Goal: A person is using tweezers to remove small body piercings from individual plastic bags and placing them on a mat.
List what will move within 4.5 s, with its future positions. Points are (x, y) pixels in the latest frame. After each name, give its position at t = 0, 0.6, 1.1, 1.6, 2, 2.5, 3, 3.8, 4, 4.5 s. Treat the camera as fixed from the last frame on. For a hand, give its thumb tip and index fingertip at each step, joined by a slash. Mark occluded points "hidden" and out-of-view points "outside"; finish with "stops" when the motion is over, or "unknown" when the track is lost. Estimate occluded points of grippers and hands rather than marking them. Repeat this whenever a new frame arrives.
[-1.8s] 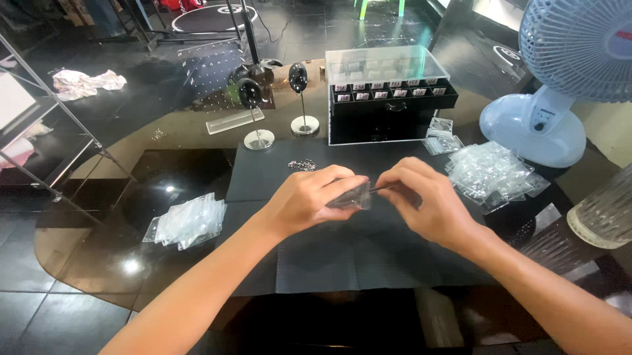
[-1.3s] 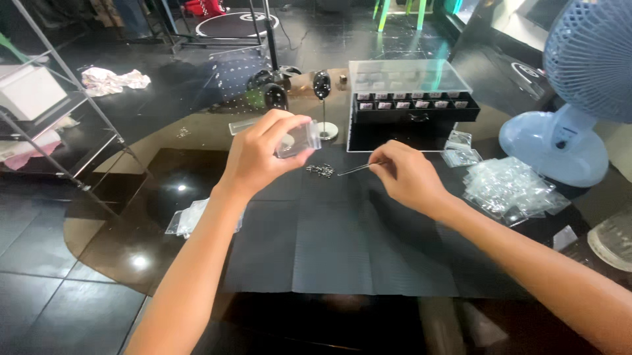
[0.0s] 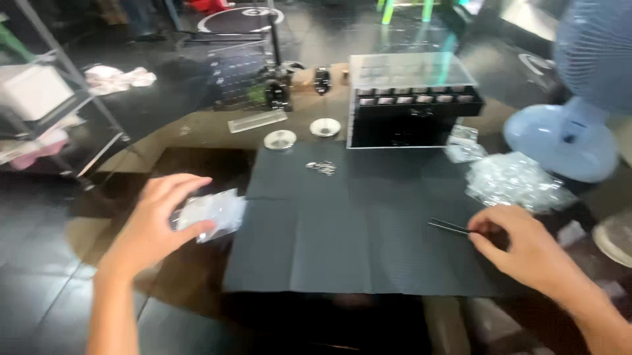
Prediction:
metal tweezers: (460, 230) (486, 223) (486, 223) (486, 223) (486, 223) (486, 223) (486, 223) hidden hidden hidden
small clear zip bag: hidden hidden (494, 170) (376, 188) (383, 198) (383, 200) (381, 213) (378, 210) (377, 200) (380, 201)
left hand: (213, 225)/(209, 182) (370, 197)/(376, 184) (361, 204)/(362, 199) (382, 170)/(383, 166) (387, 191)/(389, 186) (388, 197)/(392, 193) (391, 207)/(382, 204) (395, 208)/(393, 193) (400, 228)/(396, 187) (392, 214)/(400, 184)
right hand: (473, 239)/(471, 234) (499, 176)/(509, 175) (495, 168)/(500, 169) (398, 185)/(393, 193) (393, 199)/(389, 203) (394, 198)/(388, 205) (389, 209)/(387, 213) (390, 211)/(385, 211) (392, 206)/(389, 205) (396, 203)/(397, 199)

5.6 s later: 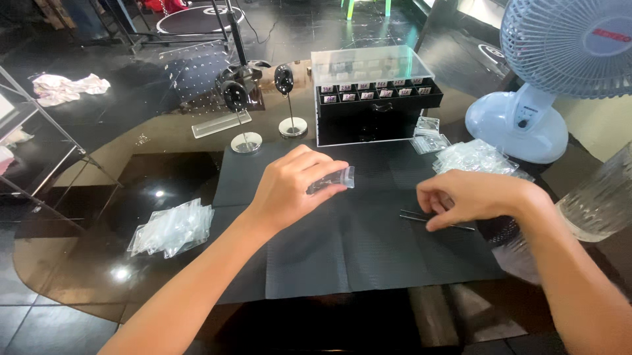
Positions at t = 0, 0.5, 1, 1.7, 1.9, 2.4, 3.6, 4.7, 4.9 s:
metal tweezers: (434, 221) (407, 195) (382, 186) (368, 193) (368, 189) (364, 195) (309, 160) (426, 223) (421, 222)
small clear zip bag: (333, 180) (333, 182) (345, 191) (347, 197) (347, 195) (349, 197) (283, 146) (186, 212) (157, 227)
left hand: (344, 184)/(345, 167) (343, 185)/(346, 166) (354, 198)/(355, 175) (355, 204)/(358, 180) (355, 204)/(358, 179) (355, 205)/(359, 181) (294, 153)/(290, 131) (205, 220)/(208, 197) (171, 237)/(174, 211)
right hand: (428, 228)/(436, 216) (412, 205)/(413, 201) (382, 188)/(375, 181) (379, 196)/(373, 188) (382, 192)/(376, 185) (378, 197)/(371, 192) (335, 157)/(334, 152) (446, 220)/(447, 217) (448, 219)/(447, 220)

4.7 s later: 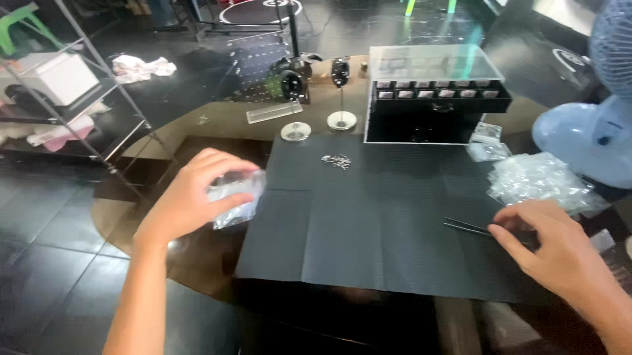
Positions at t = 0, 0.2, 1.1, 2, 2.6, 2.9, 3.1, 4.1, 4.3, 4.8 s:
metal tweezers: (476, 229) (471, 227) (489, 213) (489, 213) (489, 213) (489, 213) (489, 213) hidden hidden hidden
small clear zip bag: (238, 188) (210, 199) hidden hidden hidden hidden hidden hidden hidden hidden
small clear zip bag: hidden hidden hidden hidden (487, 168) (416, 194) (411, 193) (400, 223) stops
left hand: (254, 198)/(258, 177) (221, 210)/(225, 187) (380, 212)/(377, 213) (374, 208)/(374, 212) (386, 198)/(382, 201) (405, 201)/(404, 194) (400, 197)/(402, 196) (406, 214)/(400, 206) (407, 212)/(404, 205) (408, 202)/(399, 208)
right hand: (495, 232)/(497, 230) (498, 232)/(496, 233) (515, 176)/(513, 159) (533, 163)/(513, 171) (511, 149)/(511, 145) (437, 186)/(431, 174) (429, 190)/(421, 186) (408, 216)/(403, 218) (411, 214)/(405, 216) (410, 225)/(406, 220)

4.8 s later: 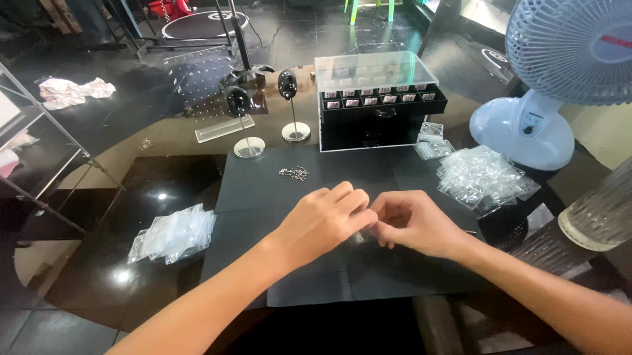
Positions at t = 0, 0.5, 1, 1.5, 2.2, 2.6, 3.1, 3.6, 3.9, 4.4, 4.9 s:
metal tweezers: hidden hidden hidden hidden hidden hidden (430, 225) (421, 203) (400, 203) (392, 199) (382, 205)
small clear zip bag: (363, 232) (361, 213) (355, 213) (359, 214) (364, 217) (368, 211) (353, 196) (352, 197) (354, 199) (357, 205) (358, 207)
left hand: (365, 210)/(358, 218) (374, 233)/(367, 196) (369, 225)/(369, 192) (373, 223)/(373, 196) (377, 231)/(380, 202) (372, 218)/(379, 198) (352, 203)/(355, 192) (351, 204)/(355, 192) (353, 205)/(358, 193) (362, 216)/(365, 193) (364, 216)/(370, 192)
right hand: (370, 232)/(366, 228) (377, 215)/(372, 211) (376, 215)/(374, 209) (376, 213)/(375, 210) (373, 218)/(376, 214) (378, 210)/(375, 206) (440, 234)/(448, 230) (431, 211)/(431, 211) (414, 211)/(413, 206) (399, 202)/(391, 192) (387, 208)/(379, 202)

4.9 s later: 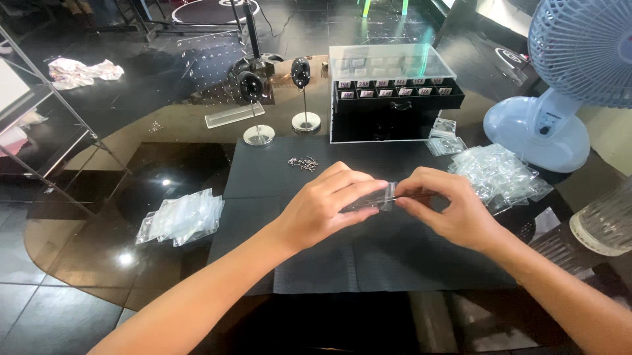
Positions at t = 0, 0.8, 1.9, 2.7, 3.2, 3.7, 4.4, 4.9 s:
metal tweezers: (395, 198) (362, 169) (440, 204) (445, 213) stops
small clear zip bag: (371, 198) (296, 137) (229, 153) hidden hidden hidden hidden hidden
left hand: (376, 208)/(385, 184) (309, 145)/(305, 118) (242, 163)/(241, 139) (217, 194)/(216, 164) (335, 171)/(337, 161) (337, 189)/(338, 186) stops
right hand: (400, 201)/(391, 195) (375, 171)/(371, 167) (453, 212)/(455, 217) (495, 172)/(491, 169) (475, 165)/(477, 156) stops

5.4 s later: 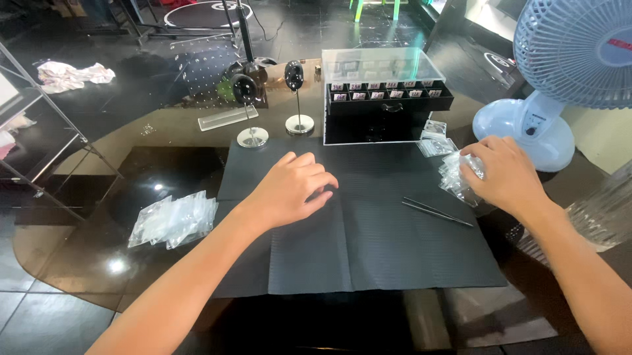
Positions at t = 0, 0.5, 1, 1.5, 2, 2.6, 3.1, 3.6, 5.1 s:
small clear zip bag: hidden hidden hidden (458, 159) (366, 179) (359, 197) (361, 206) (360, 218) (372, 203)
left hand: (329, 193)/(332, 188) (328, 193)/(330, 193) (330, 192)/(334, 185) (344, 192)/(349, 183) (362, 169)/(362, 171) (361, 183)/(367, 180) (366, 194)/(365, 193) (376, 201)/(359, 198) (373, 214)/(382, 185)
right hand: (464, 165)/(464, 159) (465, 165)/(463, 150) (465, 165)/(462, 154) (451, 160)/(456, 144) (363, 188)/(363, 166) (372, 189)/(368, 197) (373, 198)/(370, 208) stops

